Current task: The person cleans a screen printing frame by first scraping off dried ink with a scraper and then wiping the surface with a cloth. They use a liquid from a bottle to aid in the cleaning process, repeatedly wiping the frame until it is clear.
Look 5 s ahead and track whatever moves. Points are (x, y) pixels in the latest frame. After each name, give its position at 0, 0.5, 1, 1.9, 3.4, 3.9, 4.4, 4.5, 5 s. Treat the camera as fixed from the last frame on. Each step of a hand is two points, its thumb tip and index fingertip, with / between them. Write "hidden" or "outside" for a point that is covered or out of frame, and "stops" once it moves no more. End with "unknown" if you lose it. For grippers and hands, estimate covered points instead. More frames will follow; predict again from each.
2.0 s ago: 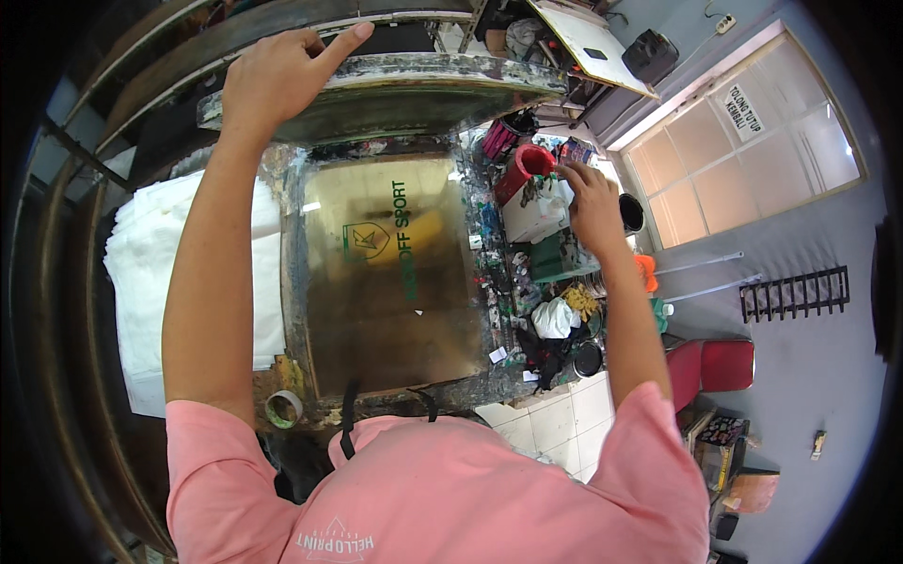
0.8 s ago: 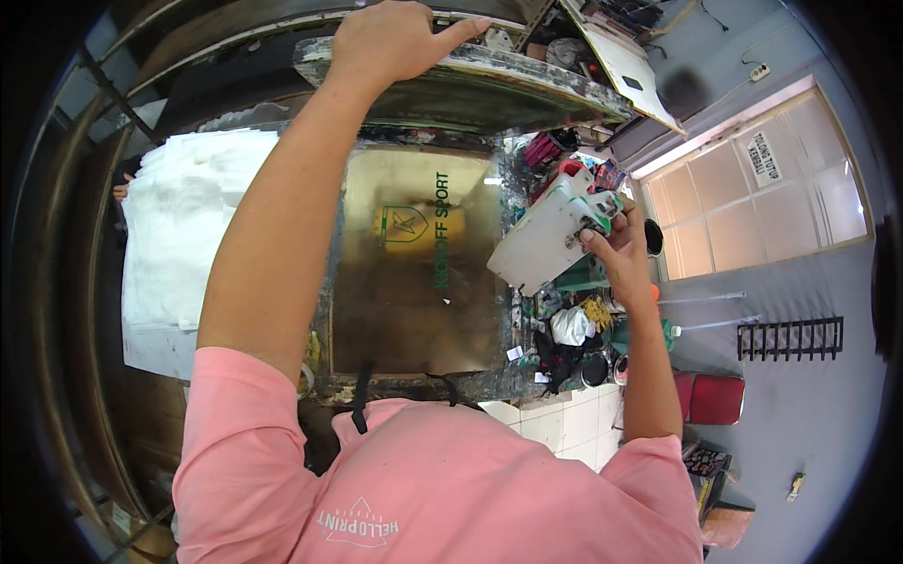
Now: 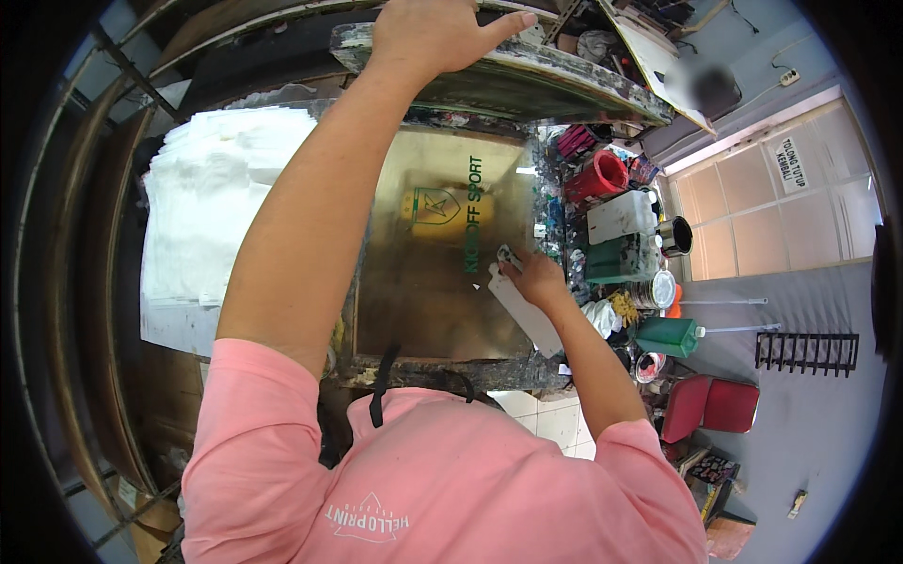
white ink-stained plastic bottle: (523, 306) (527, 287) (527, 310) (482, 277) (604, 220) stops
ink-stained screen printing frame: (501, 78) (499, 75) (502, 73) (507, 76) (514, 67) (525, 65) (528, 60) stops
left hand: (528, 16)/(454, 25) (530, 19)/(454, 25) (532, 14)/(454, 19) (531, 14)/(455, 26) (514, 7)/(446, 8) (512, 3)/(441, 5) (521, 0)/outside stops
right hand: (504, 264)/(516, 250) (509, 238)/(523, 224) (505, 271)/(520, 255) (463, 236)/(477, 219) (605, 225)/(644, 221) (532, 212)/(538, 204) (531, 207)/(544, 196) (530, 200)/(542, 188) (530, 196)/(531, 195)

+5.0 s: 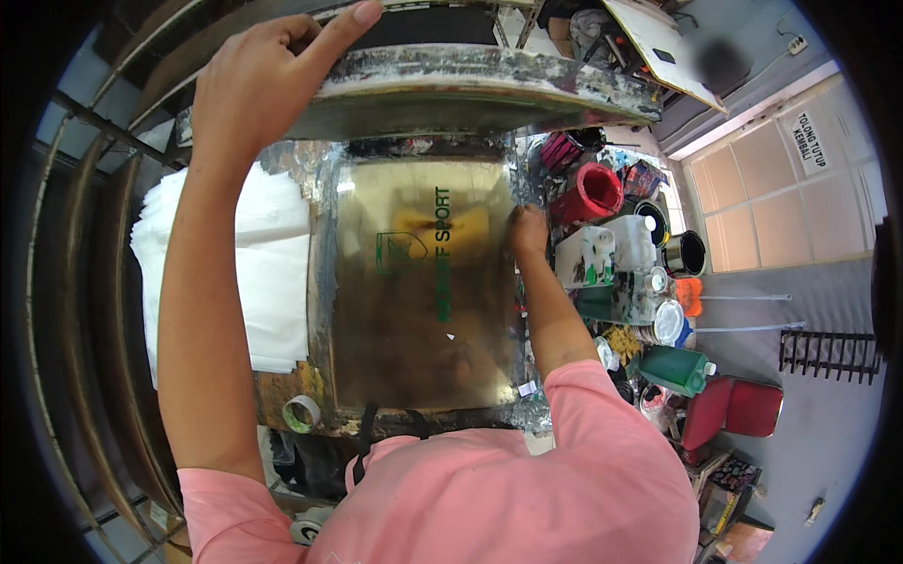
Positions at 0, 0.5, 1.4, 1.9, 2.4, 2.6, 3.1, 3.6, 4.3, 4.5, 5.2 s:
ink-stained screen printing frame: (430, 90) (407, 103) (401, 110) (405, 107) (425, 95) (456, 94) (433, 83) (432, 84) (432, 75) (433, 77) (431, 85)
left hand: (384, 17)/(313, 42) (378, 38)/(326, 75) (381, 48)/(322, 83) (376, 47)/(322, 83) (374, 35)/(322, 72) (366, 19)/(314, 56) outside/(307, 3) outside outside outside/(318, 2) (376, 3)/(321, 35)
right hand: (515, 218)/(517, 216) (501, 219)/(505, 218) (510, 216)/(508, 216) (503, 217)/(505, 216) (491, 230)/(495, 232) (472, 288)/(473, 294) (524, 406)/(522, 403) (589, 446)/(587, 443) (564, 429)/(560, 428) (540, 414)/(537, 409) (524, 231)/(528, 222)

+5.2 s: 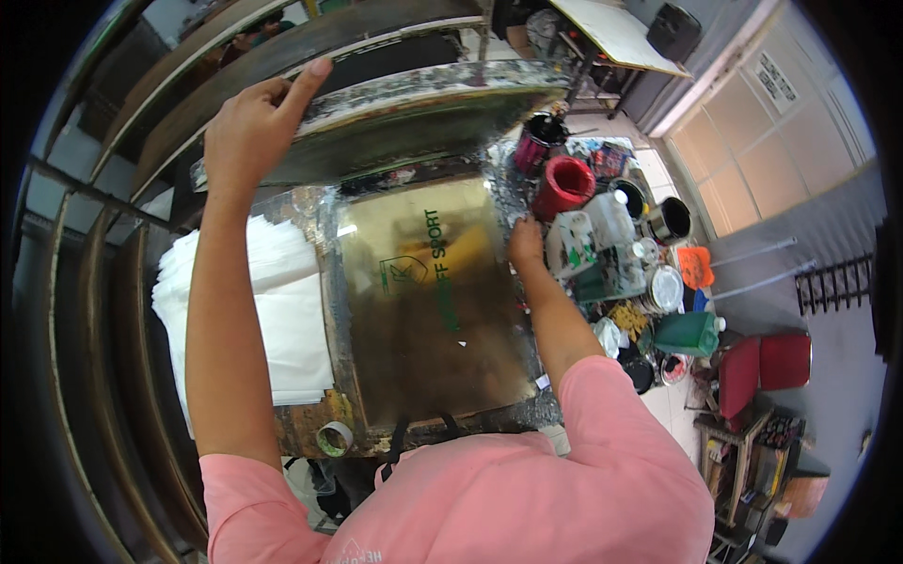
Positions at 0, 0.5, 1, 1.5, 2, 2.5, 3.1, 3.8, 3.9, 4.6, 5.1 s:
black cloth rag: (594, 376) (594, 376) (594, 376) (594, 376) (594, 376) (582, 364) (607, 367) (448, 331) (448, 330) (441, 304) (422, 218)
ink-stained screen printing frame: (388, 123) (370, 121) (384, 128) (381, 133) (383, 133) (370, 197) (360, 180) (373, 163) (373, 162) (355, 160) (347, 147)
left hand: (327, 68)/(293, 99) (327, 48)/(284, 107) (315, 54)/(288, 76) (295, 51)/(300, 31) (333, 73)/(306, 63) (332, 55)/(293, 87) (345, 64)/(306, 84) (339, 89)/(300, 128) (339, 91)/(300, 132) (336, 83)/(294, 132) (341, 65)/(292, 130)
right hand: (516, 235)/(518, 226) (523, 226)/(523, 226) (488, 265)/(488, 262) (558, 398)/(565, 384) (579, 379)/(591, 361) (590, 366)/(591, 362) (621, 363)/(621, 358) (468, 328)/(467, 320) (467, 329)/(464, 318) (460, 311)/(453, 305) (436, 222)/(431, 220)

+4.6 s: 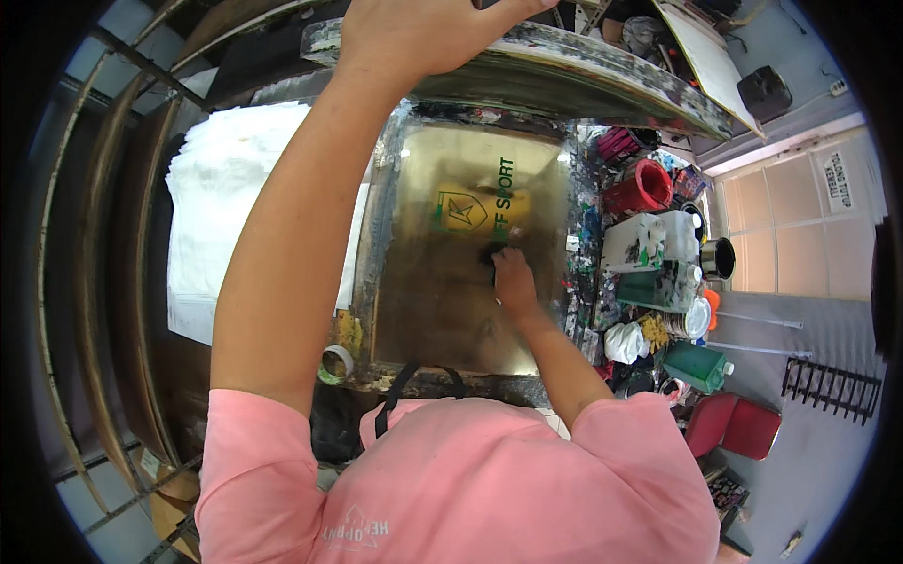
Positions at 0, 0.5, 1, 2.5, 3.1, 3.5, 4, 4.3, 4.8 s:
black cloth rag: (491, 255) (497, 161) (489, 247) (488, 191) (439, 168) (450, 163) (503, 165) (424, 198) (479, 159)
ink-stained screen printing frame: (519, 78) (522, 60) (519, 55) (508, 59) (520, 50) (530, 33) (524, 47) (532, 47) (535, 40)
left hand: outside/(452, 20) outside/(455, 16) outside/(469, 20) outside/(458, 21) outside/(460, 6) outside/(470, 2) (542, 0)/(462, 17) outside/(461, 11) outside/(465, 2)
right hand: (500, 268)/(495, 260) (504, 174)/(499, 169) (503, 271)/(497, 262) (504, 209)/(502, 205) (449, 186)/(447, 188) (458, 186)/(462, 186) (499, 173)/(497, 170) (432, 222)/(432, 223) (467, 186)/(472, 180)

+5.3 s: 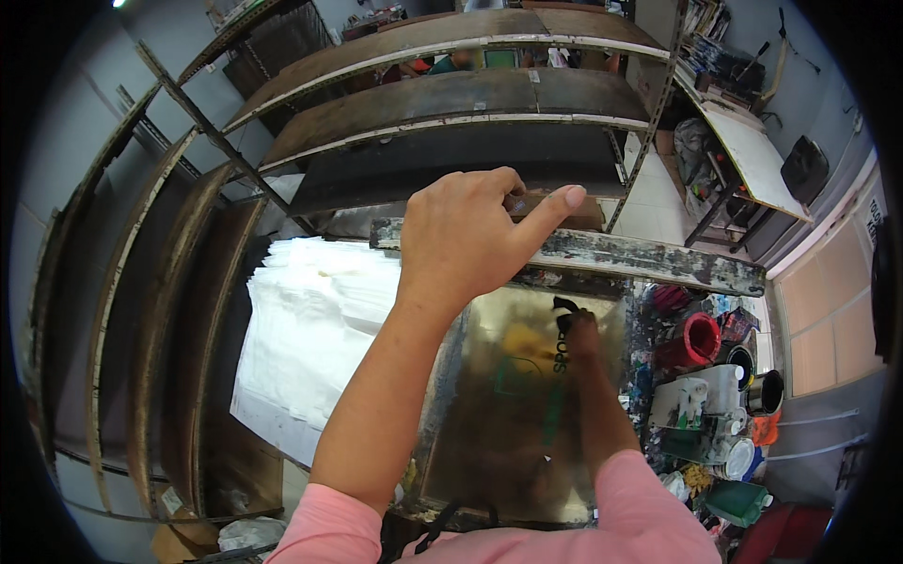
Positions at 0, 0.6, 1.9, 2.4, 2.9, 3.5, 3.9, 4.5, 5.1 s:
black cloth rag: (566, 319) (569, 335) (548, 427) (560, 319) (553, 367) (562, 374) (569, 318) (566, 322) (543, 381)
right hand: (571, 330)/(569, 321) (577, 339)/(577, 330) (546, 448)/(546, 442) (558, 325)/(559, 322) (563, 364)/(562, 365) (575, 367)/(572, 367) (580, 307)/(576, 302) (565, 334)/(573, 322) (552, 394)/(553, 392)

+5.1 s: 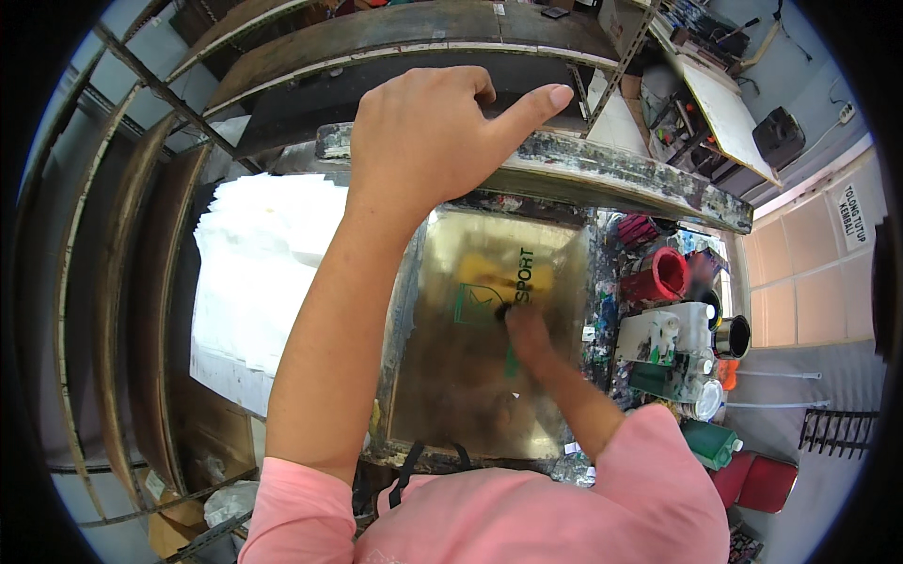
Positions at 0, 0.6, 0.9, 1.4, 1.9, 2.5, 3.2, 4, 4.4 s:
black cloth rag: (504, 312) (518, 247) (504, 362) (521, 244) (510, 316) (508, 371) (509, 357) (503, 367) (521, 247)
ink-stained screen printing frame: (540, 169) (535, 176) (535, 173) (530, 180) (535, 182) (531, 182) (528, 183) (511, 186) (520, 183)
left hand: (564, 103)/(472, 118) (555, 109)/(468, 129) (554, 110)/(475, 118) (545, 120)/(471, 131) (549, 123)/(473, 124) (559, 129)/(476, 133) (554, 124)/(475, 127) (554, 88)/(473, 132) (556, 123)/(474, 125)
right hand: (514, 325)/(515, 322) (523, 243)/(523, 244) (518, 367)/(514, 364) (522, 248)/(524, 249) (520, 321)/(520, 317) (519, 373)/(516, 367) (519, 366)/(514, 360) (516, 370)/(510, 364) (528, 247)/(529, 250)

